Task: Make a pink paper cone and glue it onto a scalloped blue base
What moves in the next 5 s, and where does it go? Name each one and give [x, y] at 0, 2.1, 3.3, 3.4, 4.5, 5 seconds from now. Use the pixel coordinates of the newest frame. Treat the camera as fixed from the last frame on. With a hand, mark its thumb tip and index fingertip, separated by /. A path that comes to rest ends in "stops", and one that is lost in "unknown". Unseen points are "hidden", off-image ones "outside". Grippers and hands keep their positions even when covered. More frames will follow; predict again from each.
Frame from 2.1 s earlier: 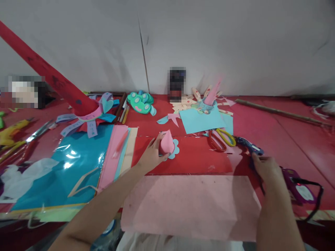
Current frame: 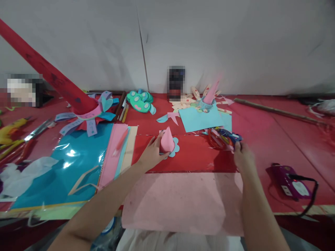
blue hot glue gun: [229, 137] [227, 145] [206, 127] [205, 129] [199, 134] [199, 135]
right hand: [236, 143]/[231, 145] [238, 145]/[239, 153] [202, 133]/[208, 130] [198, 135]/[207, 131] [199, 142]/[203, 135] [197, 141]/[202, 136]

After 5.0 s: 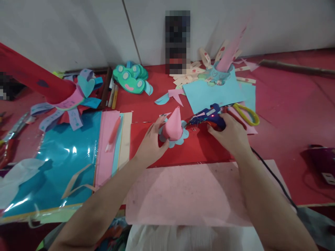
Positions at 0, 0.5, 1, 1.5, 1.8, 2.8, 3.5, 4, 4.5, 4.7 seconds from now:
blue hot glue gun: [210, 116] [209, 121] [205, 124] [208, 120] [218, 118] [215, 118] [212, 118] [210, 120] [207, 122] [207, 122]
left hand: [167, 139]/[166, 117] [173, 143]/[168, 120] [174, 143]/[174, 125] [171, 139]/[166, 117] [176, 149]/[180, 147] [175, 147]/[180, 143] [174, 140]/[180, 141] [175, 139]/[177, 141] [178, 137]/[175, 140] [178, 137]/[174, 140]
right hand: [208, 125]/[214, 117] [211, 131]/[212, 120] [209, 133]/[208, 122] [210, 130]/[211, 119] [218, 128]/[221, 117] [215, 127]/[219, 117] [213, 128]/[217, 117] [212, 128]/[215, 118] [209, 129]/[214, 120] [209, 129]/[214, 121]

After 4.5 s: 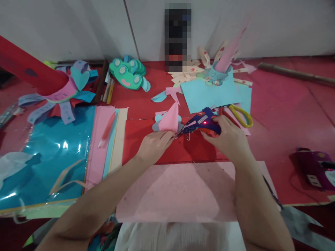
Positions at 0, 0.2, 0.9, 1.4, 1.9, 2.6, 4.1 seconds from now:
blue hot glue gun: [202, 122] [202, 122] [216, 115] [209, 117] [209, 118] [211, 118] [202, 124]
left hand: [173, 135]/[170, 139] [173, 135]/[169, 138] [174, 130]/[163, 114] [174, 139]/[175, 137] [175, 137]/[174, 136] [172, 135]/[173, 137] [171, 134]/[171, 136]
right hand: [203, 129]/[209, 120] [203, 129]/[209, 121] [213, 125]/[222, 115] [208, 127]/[216, 119] [209, 127]/[215, 119] [209, 127]/[216, 119] [204, 131]/[210, 126]

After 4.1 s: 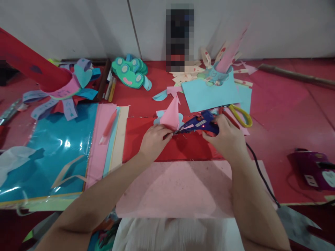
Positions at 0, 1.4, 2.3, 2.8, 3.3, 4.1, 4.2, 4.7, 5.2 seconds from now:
blue hot glue gun: [202, 123] [216, 118] [224, 112] [224, 112] [224, 112] [229, 109] stops
left hand: [171, 132]/[171, 134] [171, 132]/[172, 134] [180, 145]/[177, 133] [179, 145]/[176, 133] [176, 147]/[173, 134] [183, 112]/[176, 94] [185, 104]/[183, 97] [179, 96]/[181, 97] [180, 98]/[186, 99]
right hand: [204, 130]/[209, 125] [211, 127]/[222, 121] [217, 123]/[231, 119] [217, 122]/[231, 118] [217, 122]/[231, 118] [220, 119]/[235, 116] stops

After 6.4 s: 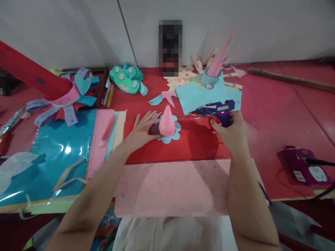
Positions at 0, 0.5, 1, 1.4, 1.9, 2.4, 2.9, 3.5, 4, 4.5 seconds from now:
blue hot glue gun: [219, 111] [218, 111] [217, 112] [217, 111] [216, 112] [211, 116] [210, 119] [200, 130] [196, 132] [202, 131]
left hand: [163, 133]/[162, 114] [165, 143]/[172, 141] [169, 140]/[174, 138] [167, 140]/[174, 137] [158, 140]/[166, 140] [161, 138]/[166, 141] [162, 139]/[165, 142] [161, 136]/[163, 134] stops
right hand: [211, 121]/[224, 119] [211, 121]/[223, 119] [210, 122]/[222, 119] [210, 121]/[221, 118] [209, 123]/[220, 119] [206, 126]/[215, 121] [203, 129]/[213, 124] [201, 136]/[206, 131] [200, 137]/[200, 132] [203, 137]/[206, 134]

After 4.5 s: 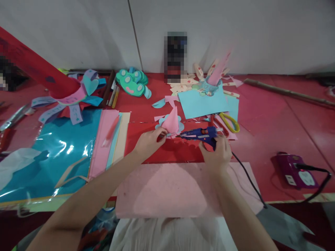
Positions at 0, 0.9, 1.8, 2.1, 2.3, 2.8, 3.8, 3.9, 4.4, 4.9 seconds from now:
blue hot glue gun: [203, 135] [196, 135] [206, 134] [226, 128] stops
left hand: [163, 136]/[165, 135] [163, 137]/[165, 135] [164, 137]/[165, 135] [165, 136]/[166, 136] [172, 143]/[173, 141] [176, 150]/[177, 143] [178, 153]/[177, 143] [177, 152]/[176, 143] [167, 122]/[164, 115] [176, 113]/[179, 102]
right hand: [203, 140]/[207, 137] [201, 140]/[201, 137] [206, 138]/[211, 135] [219, 134]/[229, 133] [218, 134]/[228, 133] [217, 134]/[227, 134] [217, 134]/[226, 133] [217, 134]/[226, 134] [218, 132]/[227, 133] [216, 132]/[225, 130]

